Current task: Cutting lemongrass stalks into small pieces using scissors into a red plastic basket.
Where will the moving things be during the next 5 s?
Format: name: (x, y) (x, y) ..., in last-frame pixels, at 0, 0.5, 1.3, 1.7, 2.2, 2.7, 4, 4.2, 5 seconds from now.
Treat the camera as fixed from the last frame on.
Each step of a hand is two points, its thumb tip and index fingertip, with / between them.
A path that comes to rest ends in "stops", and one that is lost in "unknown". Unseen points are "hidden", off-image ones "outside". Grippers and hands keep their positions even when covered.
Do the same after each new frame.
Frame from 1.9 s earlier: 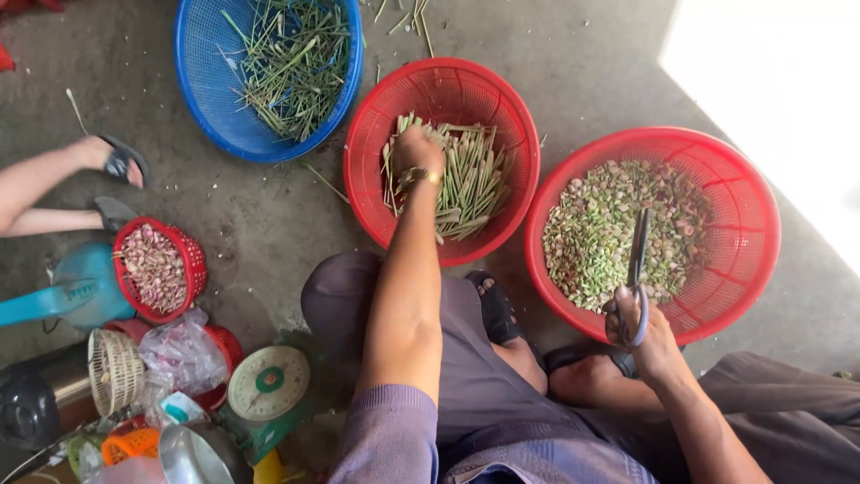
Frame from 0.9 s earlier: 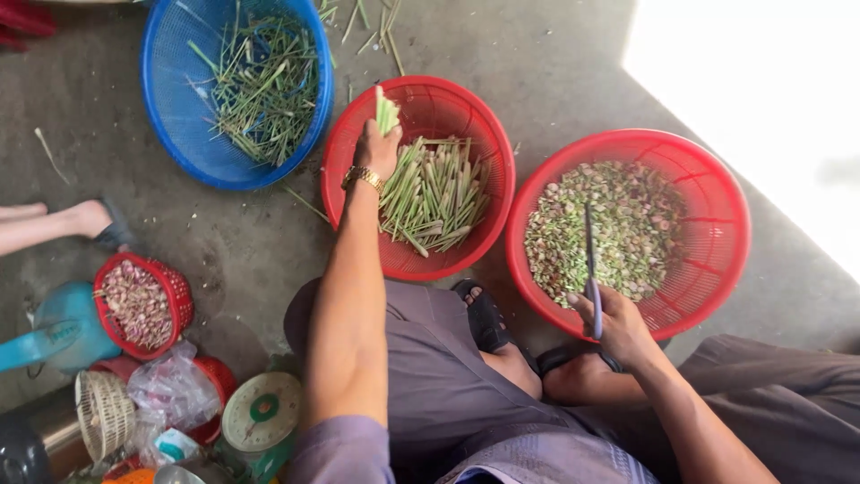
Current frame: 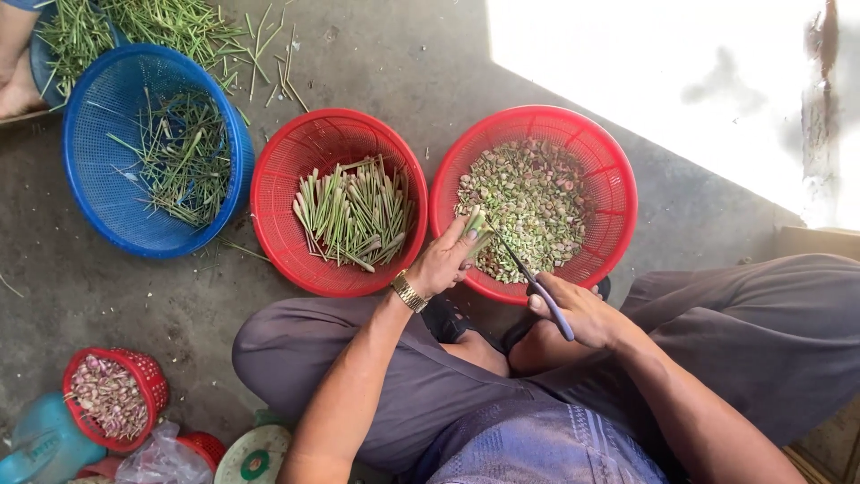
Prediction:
scissors with purple handles: (533, 282) (526, 289) (513, 279) (499, 270) (478, 245) (502, 270) (553, 267) (544, 270) (511, 284)
bunch of lemongrass stalks: (472, 235) (488, 259) (465, 249) (440, 262) (424, 268) (410, 274) (475, 254) (466, 246) (465, 249)
left hand: (475, 231)/(482, 224) (496, 267)/(487, 267) (468, 238)/(474, 237) (441, 251)/(445, 250) unknown
right hand: (528, 301)/(541, 300) (519, 307)/(531, 316) (509, 285)/(516, 305) (485, 292)/(504, 307) (487, 287)/(487, 281) (485, 298)/(500, 309) (553, 290)/(549, 290) (556, 274)/(541, 301) (511, 299)/(519, 315)

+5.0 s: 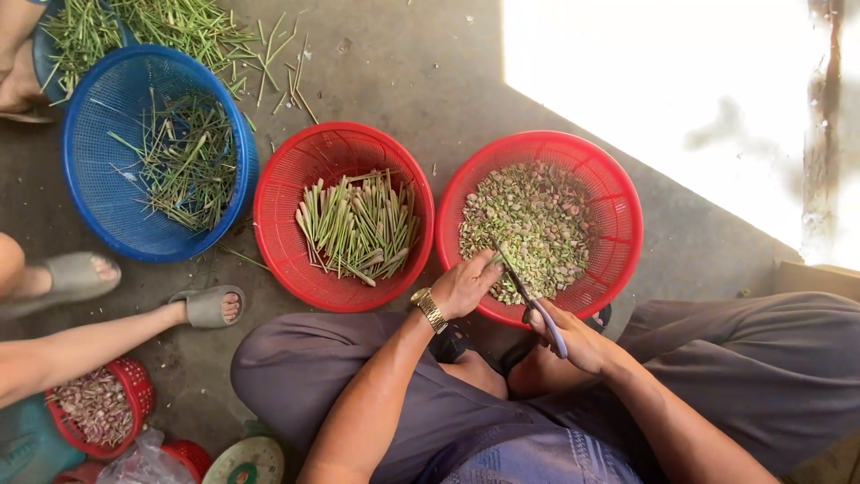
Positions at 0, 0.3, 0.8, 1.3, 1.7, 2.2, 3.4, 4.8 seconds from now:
scissors with purple handles: (529, 300) (531, 304) (533, 310) (528, 311) (524, 315) (522, 316) stops
bunch of lemongrass stalks: (489, 263) (493, 277) (488, 267) (487, 277) (486, 293) (480, 287) (499, 294) (497, 299)
left hand: (501, 264)/(497, 268) (502, 280)/(499, 274) (501, 271)/(495, 270) (494, 279)/(493, 275) (493, 282)/(495, 287) (484, 275)/(484, 281) (505, 305)/(494, 316) (501, 316)/(495, 309)
right hand: (530, 314)/(535, 330) (519, 327)/(538, 330) (524, 323)/(529, 327) (525, 322)/(536, 343) (512, 331)/(532, 351) (518, 336)/(537, 350) (510, 328)/(535, 353) (504, 333)/(523, 351)

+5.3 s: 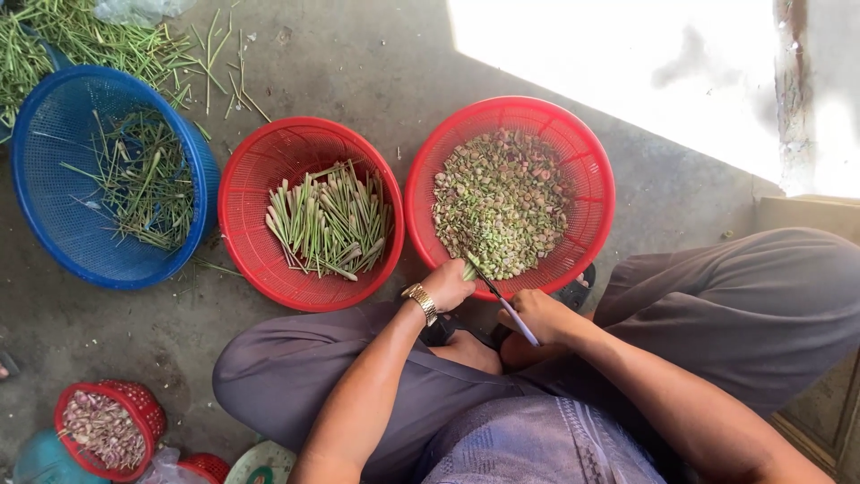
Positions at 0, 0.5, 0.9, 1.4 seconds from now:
scissors with purple handles: (501, 298) (525, 254) (514, 270) (519, 275)
bunch of lemongrass stalks: (469, 269) (493, 282) (500, 301) (504, 302)
left hand: (473, 290)/(467, 288) (501, 311)/(506, 263) (507, 333)/(505, 266) (511, 328)/(511, 281)
right hand: (501, 317)/(523, 328) (500, 279)/(511, 286) (498, 305)/(505, 299) (507, 308)/(518, 305)

